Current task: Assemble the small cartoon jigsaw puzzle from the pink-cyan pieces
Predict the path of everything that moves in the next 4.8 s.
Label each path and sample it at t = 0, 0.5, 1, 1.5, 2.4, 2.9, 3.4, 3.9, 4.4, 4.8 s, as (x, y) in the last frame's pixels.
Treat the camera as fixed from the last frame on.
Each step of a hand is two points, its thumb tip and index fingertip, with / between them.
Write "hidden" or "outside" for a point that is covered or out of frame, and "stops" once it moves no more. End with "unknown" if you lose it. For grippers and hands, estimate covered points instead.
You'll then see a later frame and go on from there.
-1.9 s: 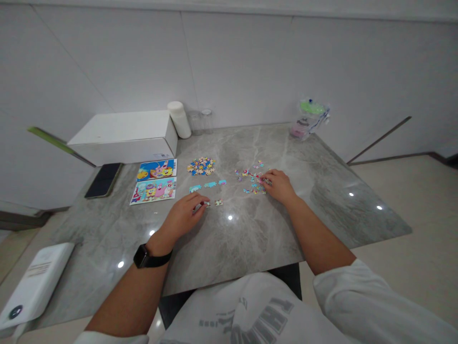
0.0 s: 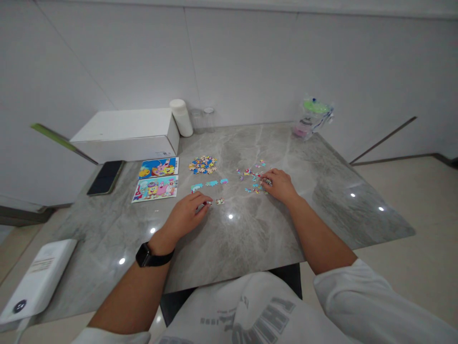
cyan puzzle piece: hidden hidden (272, 178) (273, 172) (237, 180) (225, 192) (218, 200) (214, 199) (217, 203) (217, 203)
left hand: (208, 205)/(212, 203) (208, 205)/(212, 203) (207, 205)/(212, 204) (207, 205)/(212, 204) (204, 200)/(208, 198) (212, 201)/(212, 200) (216, 201)/(215, 205) (211, 198)/(209, 204) (213, 201)/(212, 206) (215, 201)/(213, 206)
right hand: (263, 182)/(261, 178) (264, 181)/(264, 179) (271, 179)/(271, 176) (273, 170)/(272, 174) (239, 179)/(241, 182) (227, 189)/(230, 193) (220, 196)/(224, 201) (220, 202)/(217, 199) (219, 207)/(217, 202) (219, 207)/(217, 203)

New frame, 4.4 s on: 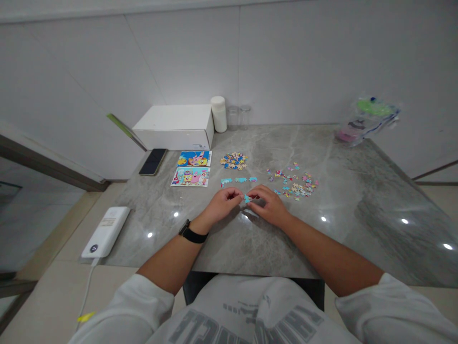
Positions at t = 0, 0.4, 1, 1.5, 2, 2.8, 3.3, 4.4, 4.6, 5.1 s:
cyan puzzle piece: (247, 199) (246, 199) (245, 198) (256, 185) (253, 162) (247, 178) stops
left hand: (244, 196)/(241, 201) (245, 197)/(241, 201) (243, 197)/(241, 200) (241, 196)/(242, 198) (238, 177)/(241, 175) (243, 188)/(244, 183) (243, 187)/(245, 184) (246, 191)/(248, 182) stops
right hand: (248, 203)/(246, 198) (247, 204)/(246, 199) (248, 201)/(248, 201) (256, 185)/(257, 184) (254, 164)/(252, 163) (250, 178)/(246, 178) stops

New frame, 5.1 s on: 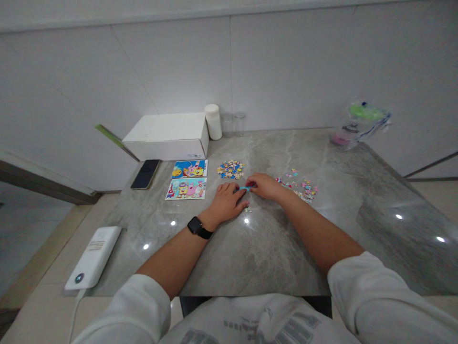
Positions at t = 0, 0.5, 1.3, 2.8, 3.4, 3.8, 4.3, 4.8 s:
left hand: (249, 203)/(247, 192) (244, 197)/(243, 188) (237, 192)/(240, 185) stops
right hand: (251, 190)/(246, 187) (252, 188)/(246, 187) (259, 172)/(256, 171) (312, 196)/(308, 195) (315, 197)/(310, 196) (313, 198)/(307, 195) (314, 197)/(311, 195) (318, 194)/(315, 193)

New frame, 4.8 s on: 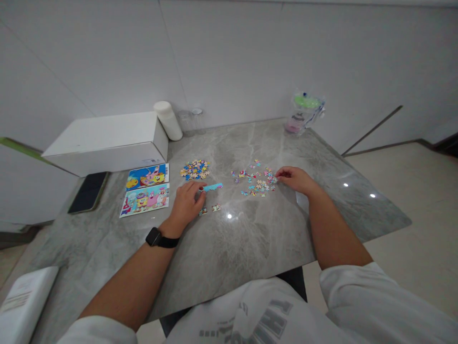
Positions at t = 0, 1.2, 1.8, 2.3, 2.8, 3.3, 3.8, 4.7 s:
multicolored puzzle piece: (276, 177) (215, 199) (212, 205) (213, 206) (213, 207) (214, 206) (214, 207) (218, 206)
left hand: (204, 192)/(206, 187) (212, 204)/(212, 206) (209, 203)/(208, 209) (195, 197)/(197, 200) (182, 205)/(184, 205) (187, 211)/(190, 210) (184, 213)/(187, 213) (184, 216)/(187, 216)
right hand: (278, 180)/(276, 179) (215, 203)/(217, 197) (218, 206)/(214, 206) (216, 206)/(214, 207) (216, 207)/(216, 207) (217, 207)/(214, 201) (218, 207)/(214, 202) (222, 204)/(218, 203)

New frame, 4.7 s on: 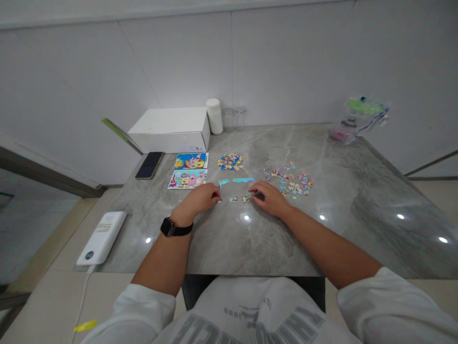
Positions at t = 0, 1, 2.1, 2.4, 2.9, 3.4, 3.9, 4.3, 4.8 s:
dark blue and pink puzzle piece: (219, 200) (219, 200) (219, 200) (219, 200) (219, 200) (219, 200) (230, 198) stops
left hand: (216, 199)/(218, 200) (241, 204)/(241, 200) (243, 208)/(246, 202) (245, 211)/(248, 203) (244, 209)/(246, 204) (215, 182)/(220, 182) (232, 201)/(232, 197) (232, 202)/(233, 200) (230, 201)/(229, 200)
right hand: (252, 197)/(249, 194) (245, 204)/(243, 198) (259, 200)/(256, 200) (258, 200)/(255, 200) (258, 199)/(256, 198) (256, 200)/(254, 200) (252, 199)/(250, 198) (244, 203)/(241, 201) (241, 202)/(239, 201)

